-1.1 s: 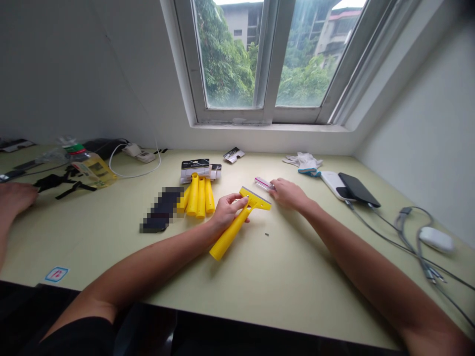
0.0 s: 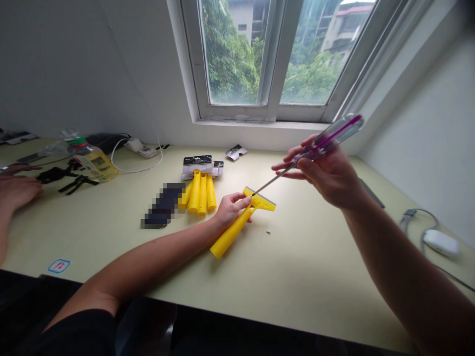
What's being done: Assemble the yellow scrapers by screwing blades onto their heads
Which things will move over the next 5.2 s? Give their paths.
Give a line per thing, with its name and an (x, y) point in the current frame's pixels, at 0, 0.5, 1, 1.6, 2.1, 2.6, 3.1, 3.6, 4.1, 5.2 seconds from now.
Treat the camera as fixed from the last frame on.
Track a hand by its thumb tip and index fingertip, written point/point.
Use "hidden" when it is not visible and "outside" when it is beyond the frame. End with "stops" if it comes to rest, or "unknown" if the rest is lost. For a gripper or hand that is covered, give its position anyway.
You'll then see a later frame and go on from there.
purple and clear handled screwdriver: (305, 154) (304, 157) (307, 156) (303, 160) (299, 164) (310, 172) (300, 177) stops
left hand: (256, 198)/(253, 200) (255, 199)/(253, 202) (255, 198)/(252, 203) (256, 200)/(252, 203) (255, 198)/(251, 201) (254, 197)/(248, 199) (249, 193)/(243, 196) (246, 190)/(238, 194) stops
right hand: (298, 163)/(303, 148) (298, 166)/(303, 151) (300, 166)/(306, 151) (293, 166)/(311, 139) (292, 173)/(331, 121) (333, 151)/(341, 137) (329, 166)/(327, 133) (328, 173)/(323, 147) (325, 170)/(325, 149) (324, 180)/(325, 156)

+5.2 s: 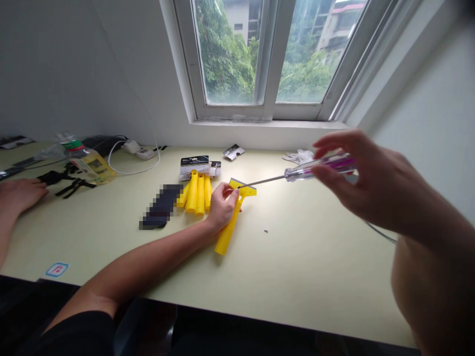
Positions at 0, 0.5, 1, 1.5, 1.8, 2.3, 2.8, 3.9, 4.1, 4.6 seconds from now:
yellow scraper: (232, 219) (232, 217) (232, 216) (230, 216) (230, 215) (227, 205) (225, 197) (228, 197) (234, 206) (233, 219)
purple and clear handled screwdriver: (295, 174) (296, 173) (296, 171) (288, 176) (290, 174) (321, 148) (273, 177) (261, 181) (272, 185) (272, 185)
left hand: (242, 188)/(235, 191) (241, 188)/(234, 190) (241, 187)/(234, 190) (240, 187)/(233, 189) (239, 187)/(232, 189) (234, 176)/(228, 177) (228, 173)/(224, 172) (236, 176)/(224, 171) (247, 188)/(240, 175) (251, 188)/(245, 185)
right hand: (317, 177)/(317, 154) (319, 171)/(322, 147) (320, 164)/(322, 145) (312, 178)/(312, 155) (310, 178)/(311, 159) (350, 138)/(363, 126) (281, 180)/(284, 175) (254, 179)/(253, 181) (261, 173)/(261, 174) (252, 185)/(250, 187)

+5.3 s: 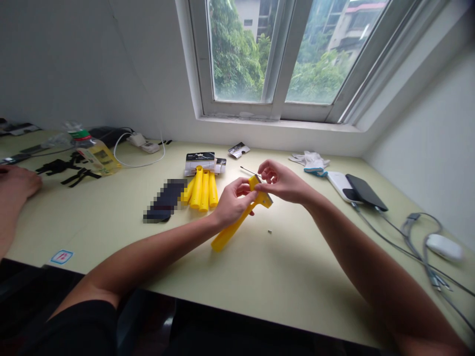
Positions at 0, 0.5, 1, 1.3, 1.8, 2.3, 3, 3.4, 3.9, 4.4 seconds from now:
yellow scraper: (238, 218) (234, 209) (238, 204) (250, 204) (260, 186) (271, 194) (267, 189) (266, 188) (266, 195) (258, 199)
left hand: (261, 191)/(258, 187) (248, 178)/(243, 180) (249, 175)/(244, 177) (263, 186)/(262, 180) (252, 203)/(259, 202) (257, 207)/(261, 205) (255, 207)/(257, 203) (253, 206)/(257, 205) (258, 198)/(261, 192) (250, 175)/(243, 166)
right hand: (257, 187)/(259, 176) (277, 215)/(273, 215) (275, 225)/(273, 227) (287, 193)/(288, 192) (274, 192)/(269, 191) (269, 195)/(265, 196) (263, 196)/(262, 197) (262, 197)/(260, 199) (278, 191)/(262, 189) (264, 187)/(252, 169)

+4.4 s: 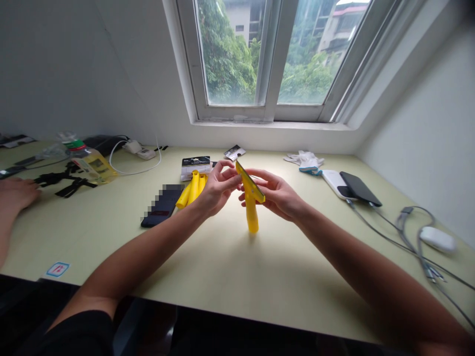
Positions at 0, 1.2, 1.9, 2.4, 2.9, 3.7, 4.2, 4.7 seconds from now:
yellow scraper: (251, 201) (243, 204) (234, 210) (230, 227) stops
purple and clear handled screwdriver: (248, 175) (248, 175) (275, 184) (322, 155) (300, 169) stops
left hand: (242, 177)/(236, 169) (247, 180)/(247, 175) (243, 181)/(241, 184) (251, 197)/(248, 201) (252, 199)/(250, 203) (252, 199)/(251, 203) (254, 199)/(251, 203) (256, 199)/(250, 204)
right hand: (256, 188)/(244, 172) (247, 192)/(247, 177) (284, 191)/(287, 189) (344, 131)/(350, 130) (324, 150)/(328, 144) (324, 153)/(330, 143) (323, 152)/(331, 143) (328, 150)/(335, 141)

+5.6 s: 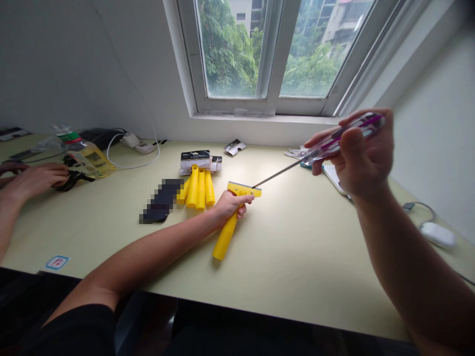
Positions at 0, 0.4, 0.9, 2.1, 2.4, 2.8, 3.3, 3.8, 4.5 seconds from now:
purple and clear handled screwdriver: (313, 155) (312, 156) (312, 156) (312, 158) (312, 158) (312, 158) (308, 160) (312, 160) (303, 162)
right hand: (342, 135)/(349, 126) (341, 136)/(347, 127) (340, 136)/(345, 127) (340, 137)/(345, 128) (340, 137)/(345, 129) (339, 138)/(347, 128) (336, 141)/(343, 132) (340, 141)/(347, 130) (313, 148)/(338, 125)

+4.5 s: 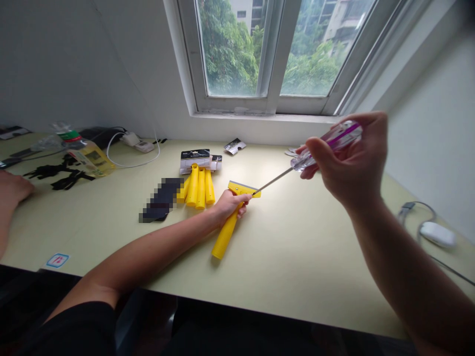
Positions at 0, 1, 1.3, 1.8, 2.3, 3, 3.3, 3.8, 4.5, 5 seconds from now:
purple and clear handled screwdriver: (301, 163) (298, 167) (294, 165) (295, 165) (295, 164) (295, 168) (292, 163) (293, 163) (296, 173) (293, 192)
left hand: (255, 197)/(248, 201) (251, 192)/(244, 198) (249, 191)/(243, 197) (249, 188)/(242, 195) (248, 188)/(242, 196) (245, 185)/(240, 194) (245, 184)/(239, 192) (246, 184)/(239, 193) (248, 184)/(241, 192) (243, 184)/(240, 193)
right hand: (311, 149)/(335, 126) (314, 158)/(313, 138) (311, 162)/(309, 137) (316, 152)/(310, 144) (310, 155)/(308, 141) (311, 156)/(307, 143) (307, 155)/(307, 146) (304, 159)/(305, 154) (298, 177)/(296, 171) (290, 184)/(292, 181)

